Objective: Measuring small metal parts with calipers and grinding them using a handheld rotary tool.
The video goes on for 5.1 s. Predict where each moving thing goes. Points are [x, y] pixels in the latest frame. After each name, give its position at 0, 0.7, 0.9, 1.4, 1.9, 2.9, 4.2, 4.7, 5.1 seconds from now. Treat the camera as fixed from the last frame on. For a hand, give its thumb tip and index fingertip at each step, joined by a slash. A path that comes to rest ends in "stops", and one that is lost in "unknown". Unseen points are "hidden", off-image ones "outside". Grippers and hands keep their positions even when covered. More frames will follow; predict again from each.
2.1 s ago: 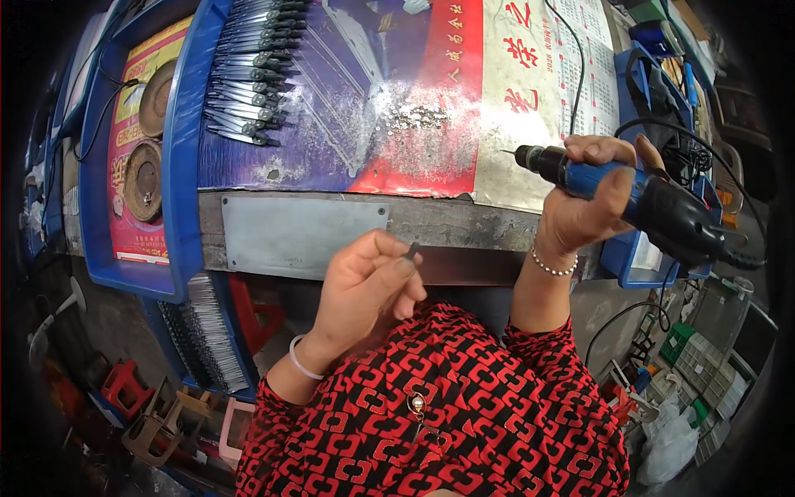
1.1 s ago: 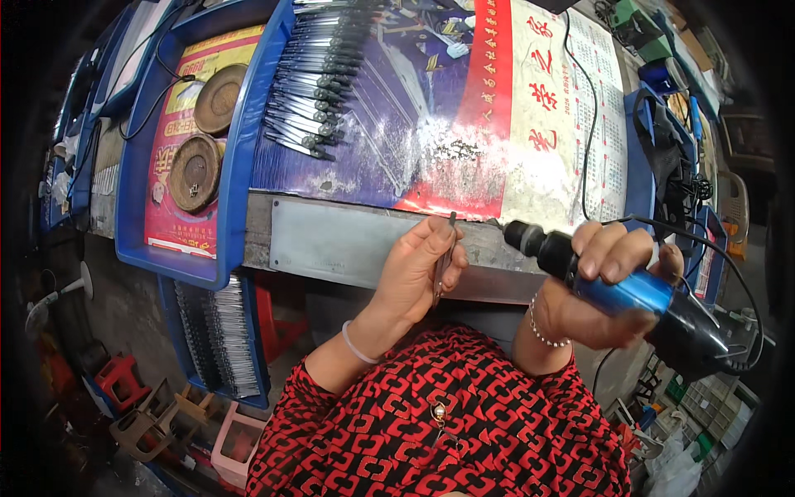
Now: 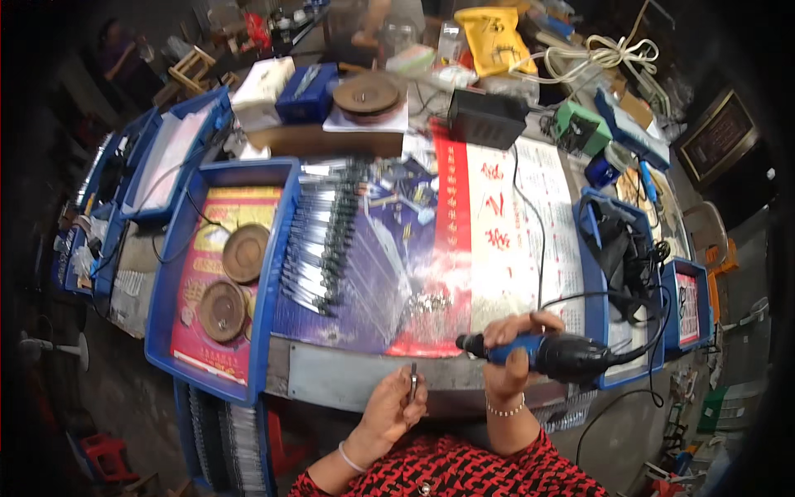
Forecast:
blue and black corded rotary tool: [534, 353] [574, 412] [573, 430] [575, 460] [544, 470] [547, 457] [504, 423] [446, 397] [485, 409]
metal drawing compass: [412, 388] [427, 405] [423, 410] [428, 413] [431, 425] [417, 425] [425, 420] [431, 419] [432, 416]
left hand: [402, 374]/[415, 378] [420, 385]/[430, 396] [415, 394]/[424, 406] [425, 393]/[430, 404] [425, 401]/[443, 412] [408, 408]/[426, 420] [430, 416]/[432, 419] [431, 414]/[439, 429] [435, 415]/[444, 424]
right hand: [516, 354]/[541, 311] [573, 423]/[589, 365] [573, 443]/[590, 382] [586, 484]/[609, 412] [556, 496]/[573, 430] [540, 488]/[568, 420] [477, 434]/[491, 391] [435, 419]/[437, 394] [459, 423]/[465, 391]

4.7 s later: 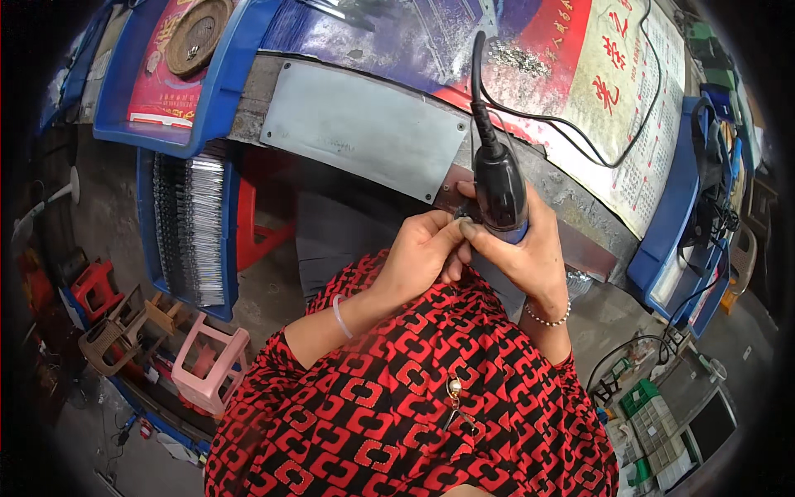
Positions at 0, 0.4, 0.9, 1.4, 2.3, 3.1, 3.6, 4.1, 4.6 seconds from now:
blue and black corded rotary tool: [502, 201] [565, 245] [546, 320] [543, 325] [534, 307] [550, 311] [542, 309] [551, 309] [552, 305]
left hand: [464, 220]/[466, 246] [469, 223]/[475, 242] [472, 233]/[473, 253] stops
right hand: [475, 228]/[488, 192] [519, 250]/[538, 203] [511, 387]/[596, 297] [494, 373]/[571, 311] [480, 354]/[550, 283] [512, 373]/[580, 278] [492, 346]/[557, 289] [505, 373]/[567, 284] [514, 369]/[585, 269]

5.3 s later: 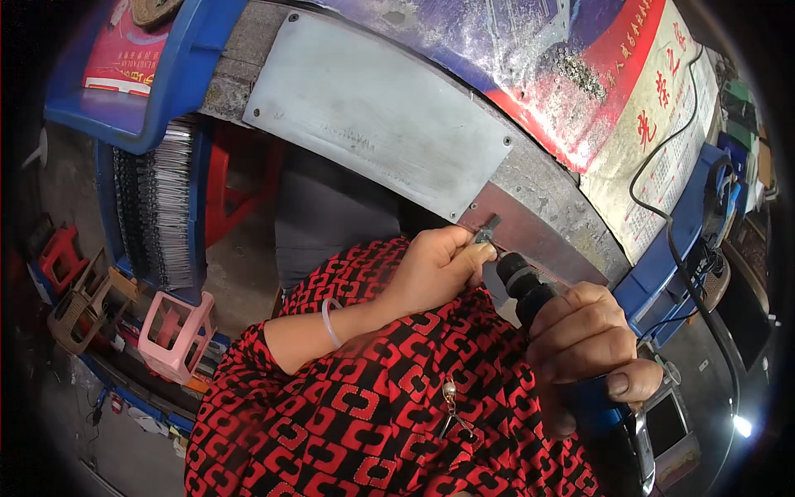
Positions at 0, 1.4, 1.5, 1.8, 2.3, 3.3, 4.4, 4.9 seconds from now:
blue and black corded rotary tool: [590, 395] [581, 395] [582, 397] [597, 402] [583, 401] [568, 198] [579, 204] [579, 204]
metal drawing compass: [478, 242] [478, 242] [478, 242] [480, 242] [479, 243] [495, 244] [458, 267] [464, 259]
left hand: [489, 250]/[482, 270] [488, 250]/[479, 274] [487, 249]/[478, 273] [491, 251]/[480, 274] [490, 252]/[480, 274] [491, 255]/[497, 246] [455, 275]/[468, 264] [469, 259]/[477, 246]
right hand: [547, 439]/[623, 384] [534, 437]/[606, 376] [532, 436]/[605, 376] [556, 444]/[633, 381] [540, 429]/[594, 386] [538, 209]/[584, 183] [439, 294]/[443, 300] [453, 276]/[449, 287]

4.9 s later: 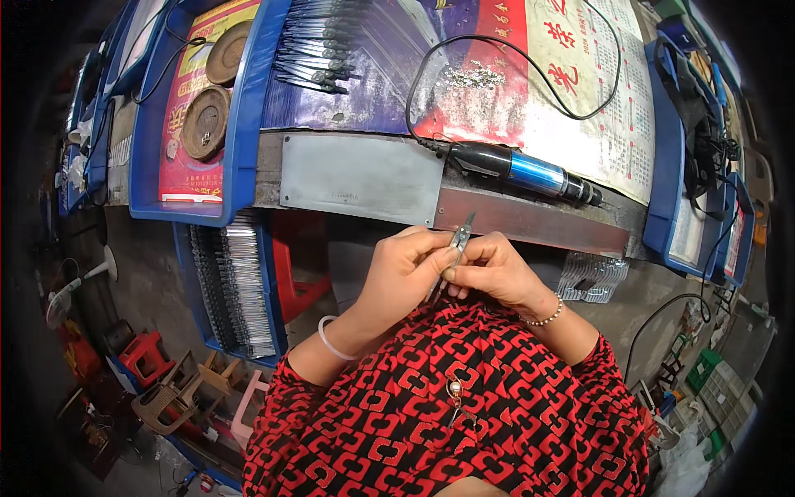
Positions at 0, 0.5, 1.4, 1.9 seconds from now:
metal drawing compass: [452, 255] [451, 261] [414, 254] [428, 256]
left hand: [451, 251]/[459, 241] [440, 263]/[453, 254] [403, 249]/[429, 245] [432, 252]/[445, 257]
right hand: [449, 270]/[452, 282] [442, 283]/[438, 290] [477, 264]/[470, 267] [538, 197]/[548, 152]

